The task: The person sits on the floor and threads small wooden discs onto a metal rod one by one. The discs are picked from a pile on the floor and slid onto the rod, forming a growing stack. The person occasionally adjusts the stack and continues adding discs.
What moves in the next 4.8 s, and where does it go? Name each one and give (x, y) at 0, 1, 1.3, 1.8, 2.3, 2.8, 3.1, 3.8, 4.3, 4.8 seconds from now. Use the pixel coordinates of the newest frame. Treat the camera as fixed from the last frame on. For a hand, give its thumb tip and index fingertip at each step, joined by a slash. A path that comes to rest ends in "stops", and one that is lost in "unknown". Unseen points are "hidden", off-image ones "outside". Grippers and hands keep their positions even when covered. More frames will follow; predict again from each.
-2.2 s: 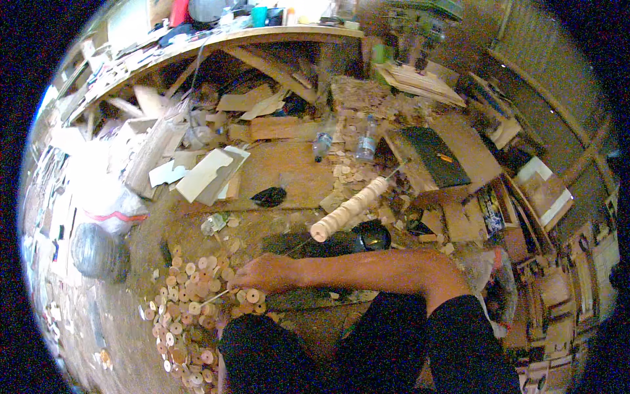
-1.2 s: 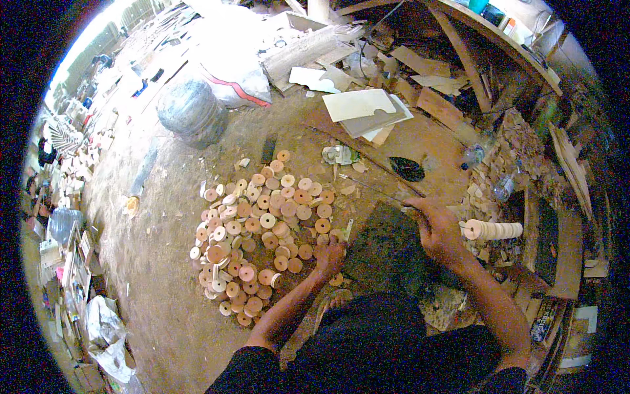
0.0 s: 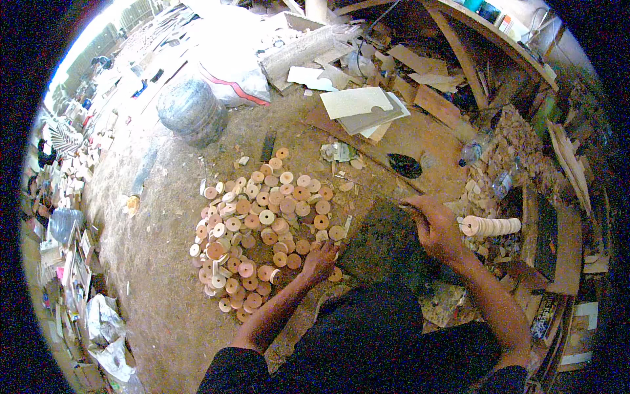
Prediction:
left hand: (330, 265)/(338, 249) (319, 261)/(319, 251) (321, 263)/(323, 254) (328, 267)/(331, 258) (316, 249)/(320, 241) (307, 245)/(309, 241) (305, 246)/(306, 243) (305, 246)/(307, 242) (304, 246)/(309, 236) (304, 242)/(300, 226)
right hand: (416, 215)/(407, 202) (415, 219)/(407, 209) (415, 223)/(406, 212) (414, 226)/(404, 214) (411, 225)/(404, 216) (411, 226)/(404, 216) (414, 228)/(405, 217) (414, 229)/(404, 219) stops

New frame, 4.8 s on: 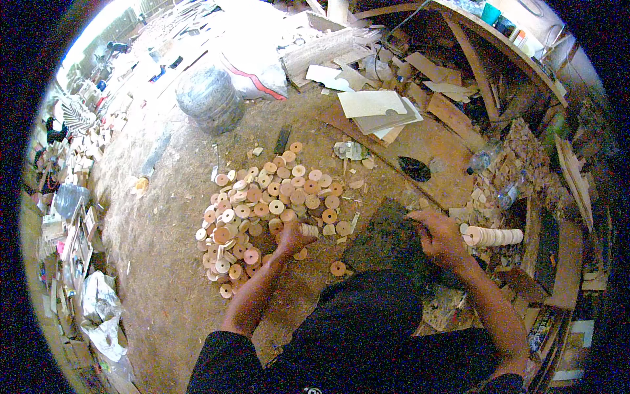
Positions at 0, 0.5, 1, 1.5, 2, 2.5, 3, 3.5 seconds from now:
metal rod with stacked wooden discs: (475, 235) (476, 242) (480, 249) stops
handful of wooden discs: (307, 230) (306, 213) (326, 228) (329, 231) (336, 232) (343, 226) (345, 224) (348, 224)
left hand: (311, 235)/(308, 220) (303, 222)/(303, 197) (331, 241)/(329, 214) (322, 239)/(330, 222) (329, 238)/(338, 220) (333, 216)/(341, 197) (308, 182)/(335, 185) (327, 204)/(334, 185)
right hand: (418, 228)/(409, 217) (408, 242)/(395, 228) (405, 254)/(387, 236) (404, 252)/(387, 237) (405, 252)/(388, 236) (404, 249)/(389, 232) stops

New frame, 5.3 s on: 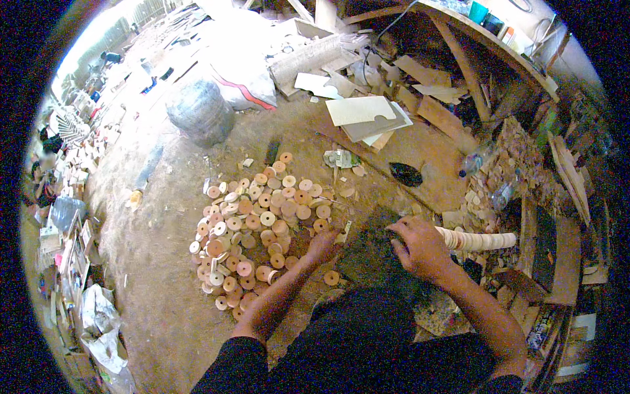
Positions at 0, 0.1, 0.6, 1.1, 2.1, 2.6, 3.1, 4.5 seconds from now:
metal rod with stacked wooden discs: (459, 240) (458, 237) (455, 231) (453, 228) (450, 226) (449, 226) (448, 224) (456, 234)
left hand: (344, 232)/(343, 226) (343, 243)/(342, 234) (332, 243)/(331, 224) (323, 220)/(324, 205) (323, 220)/(329, 209) (333, 211)/(334, 194) (335, 212)/(335, 194) (296, 208)/(301, 188)
right hand: (394, 246)/(391, 231) (395, 245)/(392, 230) (393, 240)/(388, 228) (391, 237)/(386, 226) (389, 236)/(385, 226) (389, 236)/(384, 227) (388, 236)/(383, 227) (403, 233)/(375, 211)

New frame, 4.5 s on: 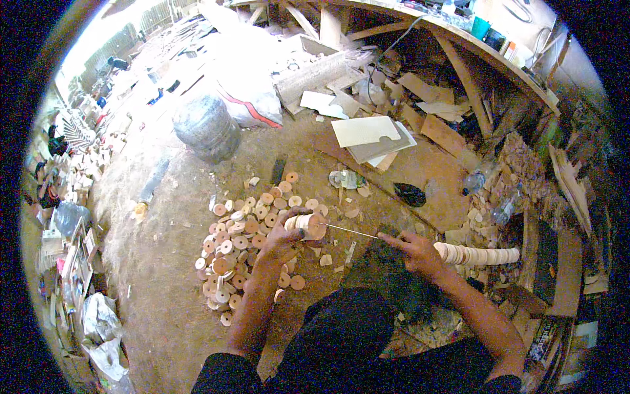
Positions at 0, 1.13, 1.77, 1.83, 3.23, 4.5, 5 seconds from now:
metal rod with stacked wooden discs: (459, 255) (468, 267) (466, 270) (466, 269) (474, 263) hidden hidden
handful of wooden discs: (307, 227) (304, 228) (322, 239) (323, 239) (394, 249) hidden hidden
left hand: (304, 232)/(309, 211) (305, 235)/(308, 210) (328, 244)/(326, 229) (326, 238)/(327, 225) (375, 227)/(380, 207) (375, 248)/(386, 233) (402, 218)/(405, 211)
right hand: (407, 255)/(380, 234) (415, 265)/(387, 243) (409, 273)/(383, 247) (409, 272)/(382, 247) (411, 251)/(405, 226) unknown

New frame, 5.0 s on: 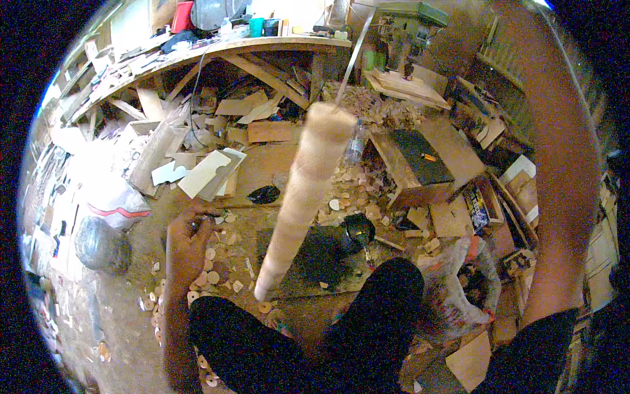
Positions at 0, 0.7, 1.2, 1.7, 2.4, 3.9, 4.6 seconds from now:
metal rod with stacked wooden discs: hidden (317, 200) (308, 199) (290, 196) (280, 199) (274, 203) (272, 205)
paintbrush with red-tipped handle: (368, 256) (368, 256) (368, 256) (368, 256) (387, 231) (388, 214) (391, 217)
left hand: (212, 219)/(215, 213) (291, 172)/(291, 172) (298, 178)/(295, 174) (274, 173)/(269, 171) (261, 174)/(256, 172) (255, 173)/(246, 176) (252, 175)/(245, 175)

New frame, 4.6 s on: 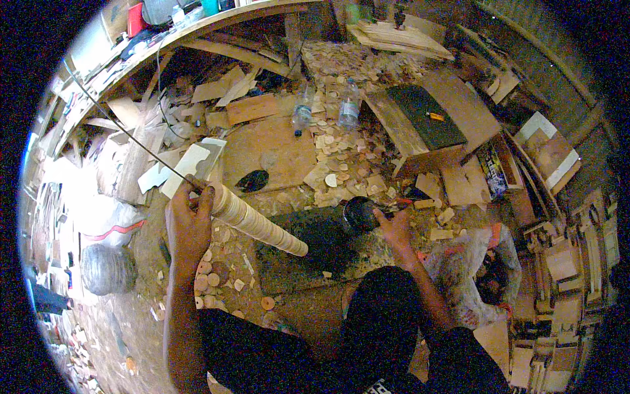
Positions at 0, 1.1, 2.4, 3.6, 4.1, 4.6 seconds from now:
metal rod with stacked wooden discs: (241, 215) (252, 207) (249, 213) (232, 207) (231, 209) (229, 220)
paintbrush with red-tipped handle: (391, 209) (391, 214) (395, 219) (317, 199) (320, 215) (324, 227)
left hand: (209, 187)/(204, 186) (211, 182)/(209, 183) (212, 187)/(210, 189) (197, 185)/(195, 191) (202, 192)/(202, 193) (195, 196)/(192, 201)
right hand: (376, 210)/(385, 204) (381, 214)/(387, 214) (392, 214)/(395, 210) (298, 214)/(300, 206) (309, 229)/(312, 219) (318, 239)/(324, 226)

